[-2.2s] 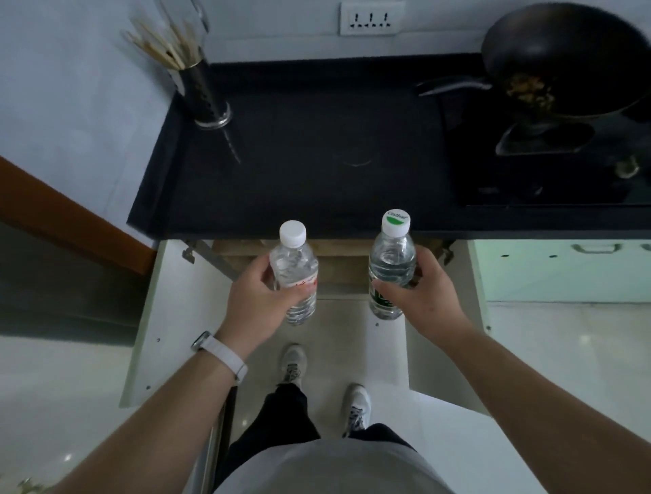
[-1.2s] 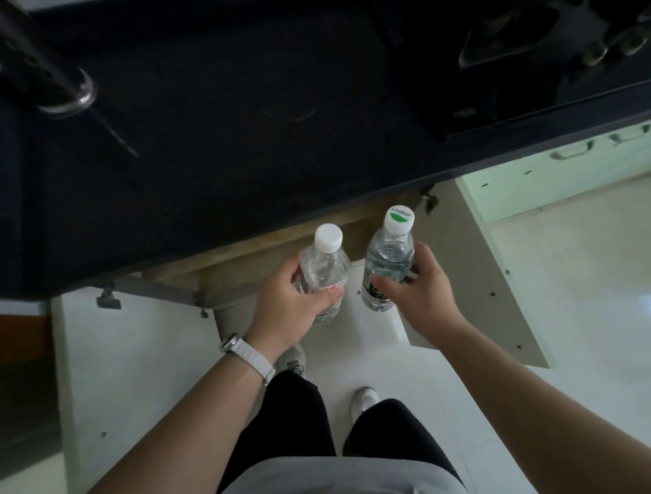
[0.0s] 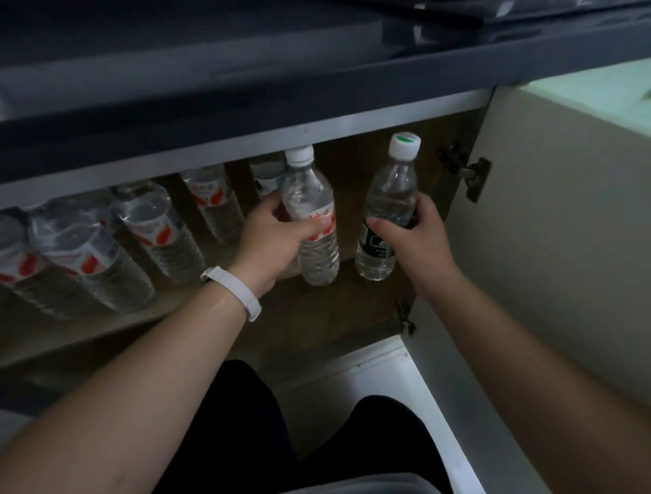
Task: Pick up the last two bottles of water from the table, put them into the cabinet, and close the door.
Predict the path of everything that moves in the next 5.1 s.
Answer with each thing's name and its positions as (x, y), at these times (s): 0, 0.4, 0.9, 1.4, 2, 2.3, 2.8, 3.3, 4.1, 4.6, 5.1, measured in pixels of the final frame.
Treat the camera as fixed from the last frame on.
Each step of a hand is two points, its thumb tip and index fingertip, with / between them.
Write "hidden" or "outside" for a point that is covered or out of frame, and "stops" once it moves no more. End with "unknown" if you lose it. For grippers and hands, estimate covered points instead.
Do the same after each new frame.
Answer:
red-label water bottle: (310, 217) (324, 193) (332, 194) (331, 192) (330, 170) stops
dark green-label water bottle: (388, 210) (380, 183) (375, 185) (370, 188) (371, 169) stops
red-label water bottle: (214, 200) (214, 200) (214, 200) (214, 200) (214, 200) (214, 200) (214, 200) (214, 200) (219, 193) (249, 190) (246, 185)
white-and-green-label water bottle: (267, 177) (267, 177) (267, 177) (267, 177) (267, 177) (267, 177) (267, 177) (267, 177) (276, 184) (290, 189) (294, 183)
left hand: (327, 221)/(308, 190) (343, 189)/(325, 165) (354, 199)/(329, 176) (352, 221)/(327, 197) (342, 196)/(324, 179) (344, 192)/(326, 176) (334, 221)/(324, 197) (258, 241)/(211, 214) (241, 218)/(215, 218) (272, 215)/(238, 209) (273, 211)/(236, 206)
right hand: (370, 220)/(393, 192) (366, 184)/(385, 163) (360, 199)/(380, 175) (353, 214)/(376, 195) (357, 197)/(381, 172) (358, 198)/(382, 173) (362, 206)/(373, 188) (279, 227)/(297, 187) (263, 212)/(289, 188) (277, 223)/(294, 194) (284, 214)/(299, 189)

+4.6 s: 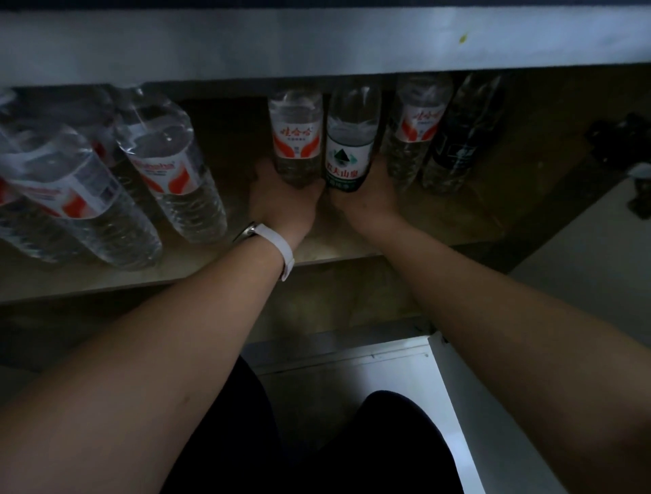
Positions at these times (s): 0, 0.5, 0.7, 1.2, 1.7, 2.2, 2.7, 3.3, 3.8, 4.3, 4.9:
red-label water bottle: (171, 168) (171, 168) (171, 168) (171, 168) (171, 168) (173, 161) (211, 153) (230, 132) (232, 131) (221, 136) (195, 145)
red-label water bottle: (73, 194) (73, 194) (73, 194) (73, 194) (73, 194) (77, 186) (135, 169) (167, 134) (165, 132) (158, 137) (126, 148)
left hand: (322, 176)/(277, 160) (322, 171)/(275, 155) (325, 169)/(277, 155) (296, 207)/(272, 175) (142, 249)/(67, 216) (124, 217)/(60, 189) (173, 194)/(126, 167) (189, 138)/(148, 125) (195, 146)/(144, 127) (195, 162)/(144, 130) (141, 224)/(111, 195)
right hand: (325, 187)/(352, 153) (335, 177)/(359, 147) (334, 176)/(359, 145) (333, 181)/(354, 150) (225, 217)/(249, 172) (150, 212)/(195, 163) (178, 182)/(225, 156) (210, 152)/(242, 126) (208, 164)/(251, 127) (205, 166)/(231, 128) (177, 193)/(198, 146)

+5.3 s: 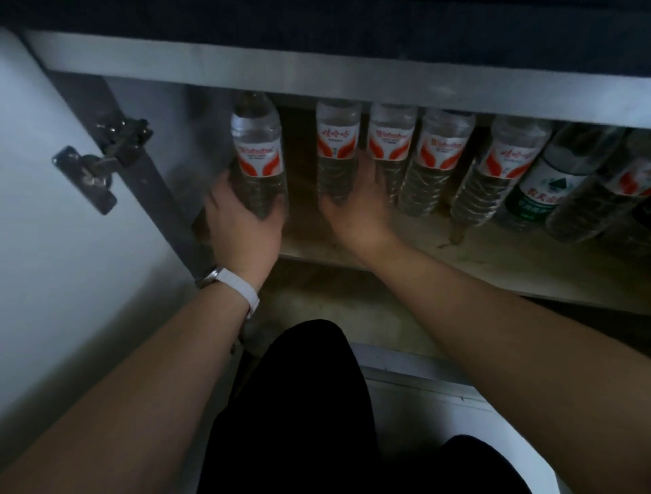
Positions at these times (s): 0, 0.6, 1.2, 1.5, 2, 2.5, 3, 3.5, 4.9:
red-label water bottle: (337, 148) (333, 140) (329, 138) (321, 133) (338, 153) (338, 153) hidden hidden hidden
red-label water bottle: (259, 157) (261, 143) (262, 132) (264, 128) (282, 145) (282, 145) hidden hidden hidden
pale green cabinet door: (76, 265) (76, 265) (76, 265) (76, 265) (76, 265) (76, 265) (76, 265) (76, 265) (170, 334)
left hand: (283, 194)/(235, 168) (287, 169)/(255, 152) (290, 163)/(258, 135) (292, 163)/(257, 134) (303, 217)/(289, 181) (372, 306)/(369, 266) outside/(343, 285) unknown
right hand: (320, 193)/(354, 143) (318, 179)/(359, 138) (315, 178)/(355, 145) (310, 171)/(347, 147) (319, 200)/(334, 171) (447, 292)/(450, 266) unknown

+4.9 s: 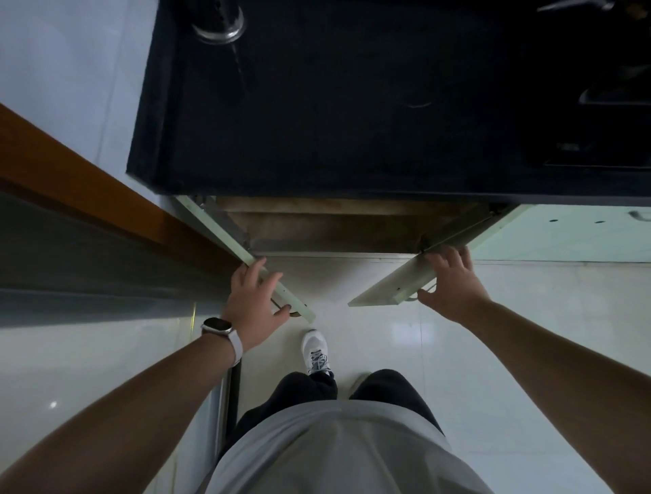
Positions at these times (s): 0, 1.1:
pale green cabinet door: (249, 262) (308, 224)
pale green cabinet door: (432, 265) (388, 237)
left hand: (285, 307)/(276, 275) (317, 205)/(317, 162)
right hand: (418, 295)/(428, 257) (393, 206)/(393, 162)

